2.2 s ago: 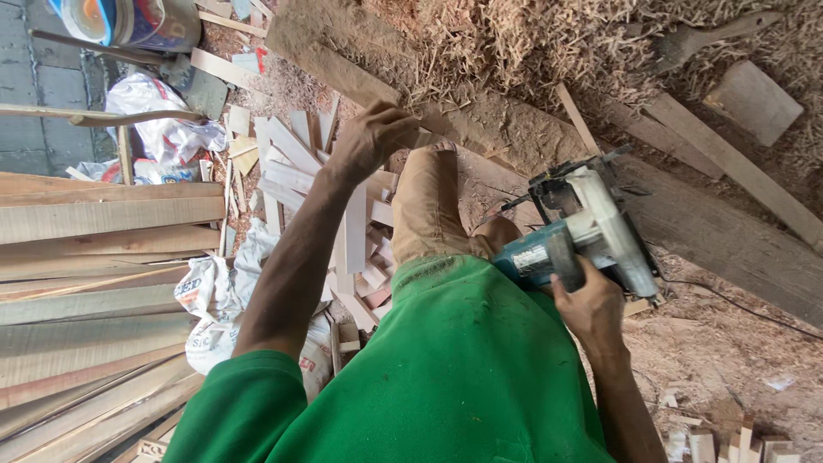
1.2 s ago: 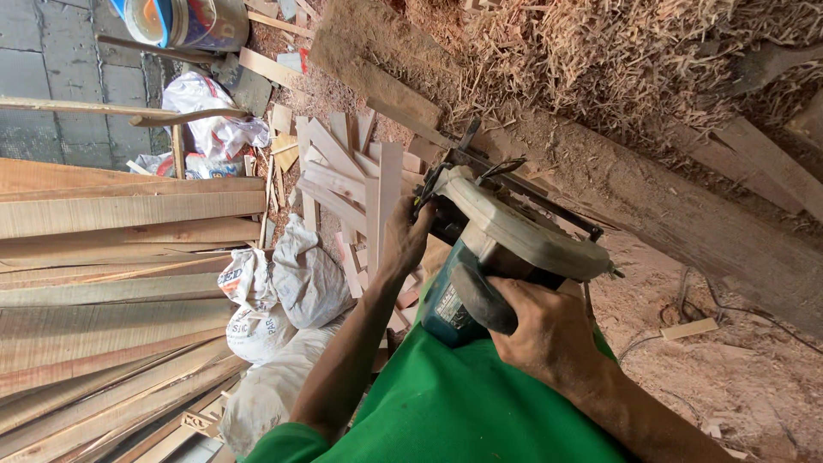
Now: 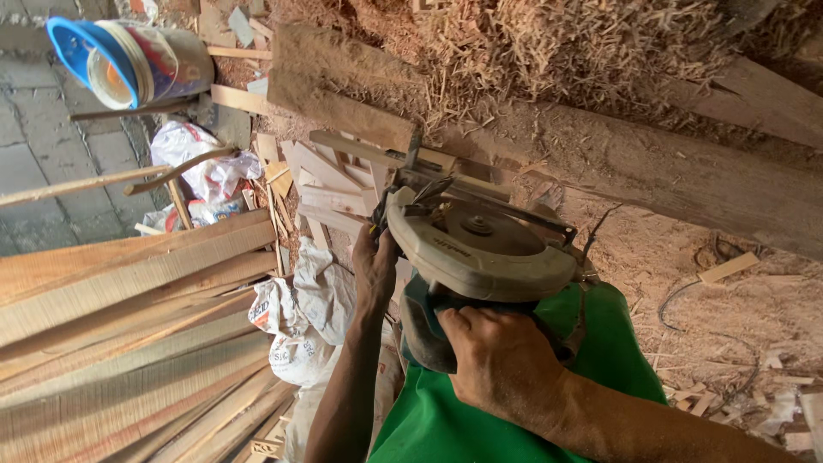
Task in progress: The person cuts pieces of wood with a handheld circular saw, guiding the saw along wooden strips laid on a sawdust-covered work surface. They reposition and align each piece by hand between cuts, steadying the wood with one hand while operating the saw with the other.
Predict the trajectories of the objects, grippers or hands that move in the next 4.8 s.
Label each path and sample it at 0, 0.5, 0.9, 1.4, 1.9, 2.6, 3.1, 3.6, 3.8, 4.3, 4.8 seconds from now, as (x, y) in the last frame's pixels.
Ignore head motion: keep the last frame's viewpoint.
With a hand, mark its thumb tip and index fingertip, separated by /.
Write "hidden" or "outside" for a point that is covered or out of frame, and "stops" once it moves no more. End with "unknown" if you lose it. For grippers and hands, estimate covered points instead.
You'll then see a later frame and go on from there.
handheld circular saw: (469, 253) (457, 259) (452, 260) (448, 263) (443, 263) (437, 262) (431, 259) (412, 248) (391, 233) (321, 270) (497, 246)
left hand: (387, 229)/(393, 227) (377, 230)/(384, 234) (372, 229)/(379, 235) (368, 230)/(375, 231) (363, 230)/(370, 229) (358, 226)/(365, 227) (352, 226)/(359, 226) (336, 220)/(342, 215) (316, 215)/(323, 219) (238, 271)/(241, 270) (404, 208)/(403, 199)
right hand: (467, 355)/(455, 319) (451, 363)/(440, 327) (444, 363)/(432, 325) (440, 363)/(426, 325) (431, 365)/(418, 327) (423, 363)/(410, 322) (417, 360)/(402, 320) (399, 346)/(387, 313) (382, 329)/(369, 299) (365, 378)/(337, 339) (494, 353)/(486, 299)

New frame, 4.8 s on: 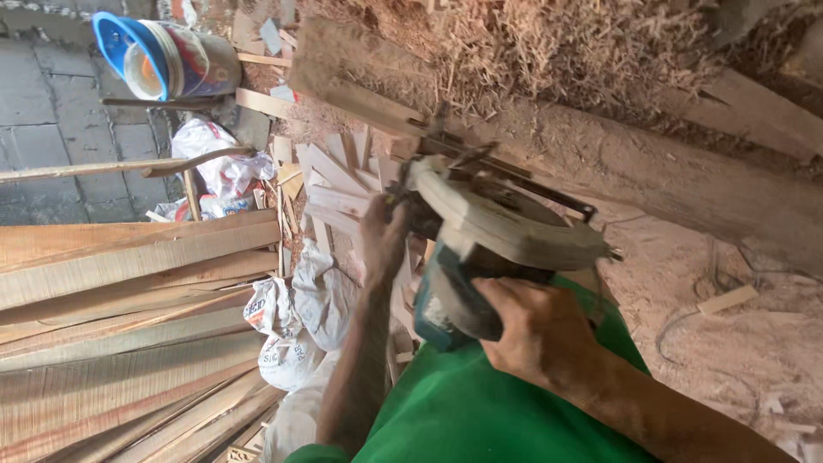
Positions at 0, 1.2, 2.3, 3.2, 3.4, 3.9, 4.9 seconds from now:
handheld circular saw: (491, 238) (435, 247) (410, 245) (387, 239) (373, 228) (302, 210) (615, 155)
left hand: (406, 199)/(406, 191) (360, 221)/(363, 216) (343, 224)/(342, 214) (327, 216)/(325, 209) (309, 209)/(311, 201) (224, 201)/(220, 195) (505, 189)/(499, 169)
right hand: (480, 338)/(476, 282) (429, 327)/(426, 312) (398, 323)/(396, 303) (370, 313)/(372, 291) (352, 303)/(354, 282) (338, 314)/(308, 264) (615, 223)/(615, 195)

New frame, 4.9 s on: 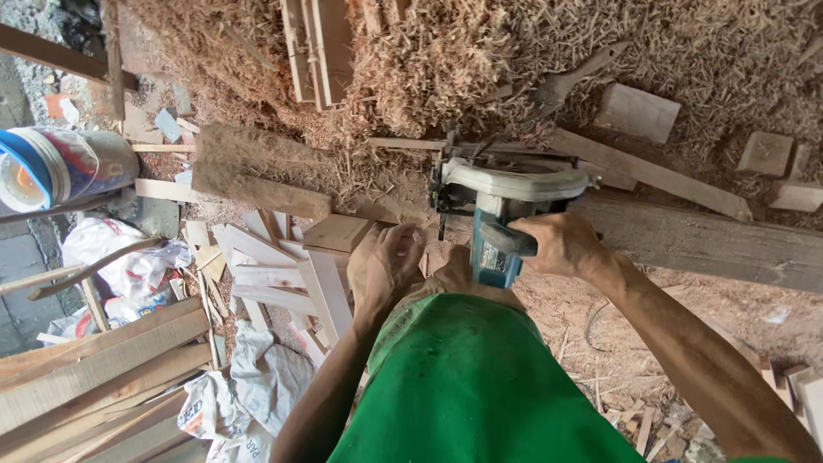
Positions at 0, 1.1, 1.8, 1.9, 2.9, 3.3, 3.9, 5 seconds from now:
handheld circular saw: (504, 197) (496, 194) (491, 200) (490, 199) (489, 198) (490, 197) (492, 198) (484, 204)
left hand: (422, 243)/(414, 225) (526, 240)/(523, 231) (523, 245)/(517, 233) (523, 245)/(517, 234) (524, 243)/(521, 230) (525, 245)/(519, 231) (527, 246)/(523, 233) (519, 252)/(522, 233)
right hand: (519, 253)/(512, 230) (554, 179)/(550, 200) (552, 198)/(567, 213) (551, 199)/(570, 213) (565, 182)/(558, 166) (567, 150)/(555, 143) (557, 129)/(553, 155) (537, 197)/(546, 198)

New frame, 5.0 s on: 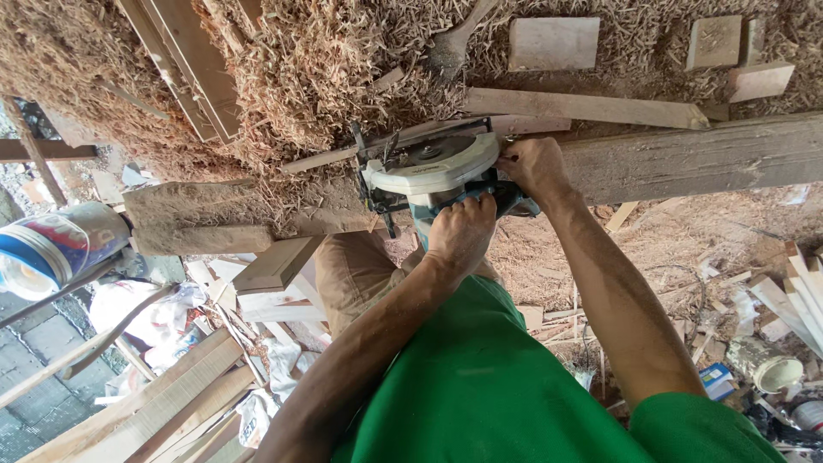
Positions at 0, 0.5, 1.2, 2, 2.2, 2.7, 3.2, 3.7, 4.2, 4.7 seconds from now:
handheld circular saw: (433, 180) (430, 180) (430, 184) (418, 226) (421, 227) (426, 221) (422, 213) (416, 209) (438, 188) (435, 185)
left hand: (483, 218)/(480, 198) (472, 224)/(475, 197) (471, 229)/(473, 208) (434, 290)/(446, 262) (441, 284)/(450, 260) (441, 285)/(455, 256) (432, 290)/(437, 257) (422, 285)/(426, 257) (486, 243)/(480, 224) (345, 244)/(278, 258)
right hand: (483, 158)/(495, 156) (477, 157)/(492, 154) (494, 157)/(491, 141) (486, 224)/(500, 207) (491, 209)/(507, 223) (497, 220)/(512, 203) (496, 210)/(501, 180) (491, 204)/(516, 184) (501, 253)/(480, 215) (465, 242)/(444, 213)

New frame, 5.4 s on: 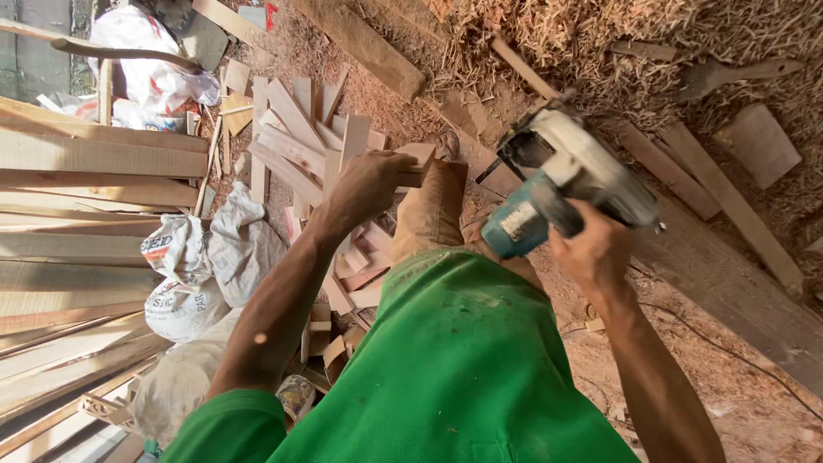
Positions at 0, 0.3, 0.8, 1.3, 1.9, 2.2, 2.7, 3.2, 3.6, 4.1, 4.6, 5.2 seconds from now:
handheld circular saw: (566, 180) (598, 241) (590, 243) (518, 202) (458, 213) (451, 212) (492, 213) (456, 214) (452, 220) (434, 223) (407, 223) (401, 225)
small rectangular wood block: (411, 163) (430, 145) (427, 120) (408, 108) (408, 108) (408, 108) (423, 121) (411, 116) stops
left hand: (392, 183)/(416, 161) (416, 146)/(444, 144) (392, 105)/(418, 103) (379, 111)/(368, 58) (387, 171)/(384, 177) (378, 169)/(378, 174) (400, 124)/(404, 113) (383, 168)/(378, 154) (380, 178)/(377, 177) (364, 174)/(365, 174) (335, 176)/(334, 171) (334, 183)/(330, 175)
right hand: (553, 222)/(563, 209) (587, 294)/(600, 286) (564, 299)/(578, 278) (506, 276)/(513, 240) (433, 289)/(437, 238) (419, 284)/(427, 241) (463, 297)/(477, 256) (430, 303)/(436, 248) (425, 304)/(429, 250) (411, 304)/(409, 265) (384, 296)/(385, 270) (375, 294)/(373, 261)

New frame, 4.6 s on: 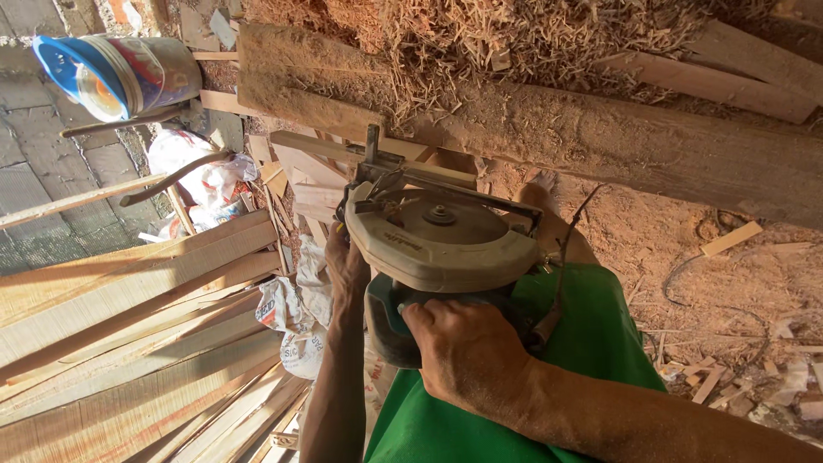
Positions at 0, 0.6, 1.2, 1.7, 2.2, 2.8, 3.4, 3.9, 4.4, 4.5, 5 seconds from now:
handheld circular saw: (437, 251) (432, 256) (502, 243) (561, 226) (493, 227) (475, 245) (441, 253) (437, 257) (434, 257) stops
left hand: (359, 225)/(358, 218) (361, 234)/(355, 224) (386, 203)/(380, 185) (392, 131)/(382, 135) (395, 220)/(387, 207) (393, 224)/(390, 229) (362, 232)/(360, 221) (359, 233)/(357, 222) stops
right hand: (431, 350)/(421, 326) (421, 352)/(408, 320) (506, 332)/(504, 293) (544, 314)/(552, 272) (488, 340)/(472, 284) (478, 346)/(455, 303) (438, 353)/(424, 327) (432, 355)/(417, 326) (424, 354)/(410, 322) (425, 355)/(411, 324) (419, 357)/(401, 321)

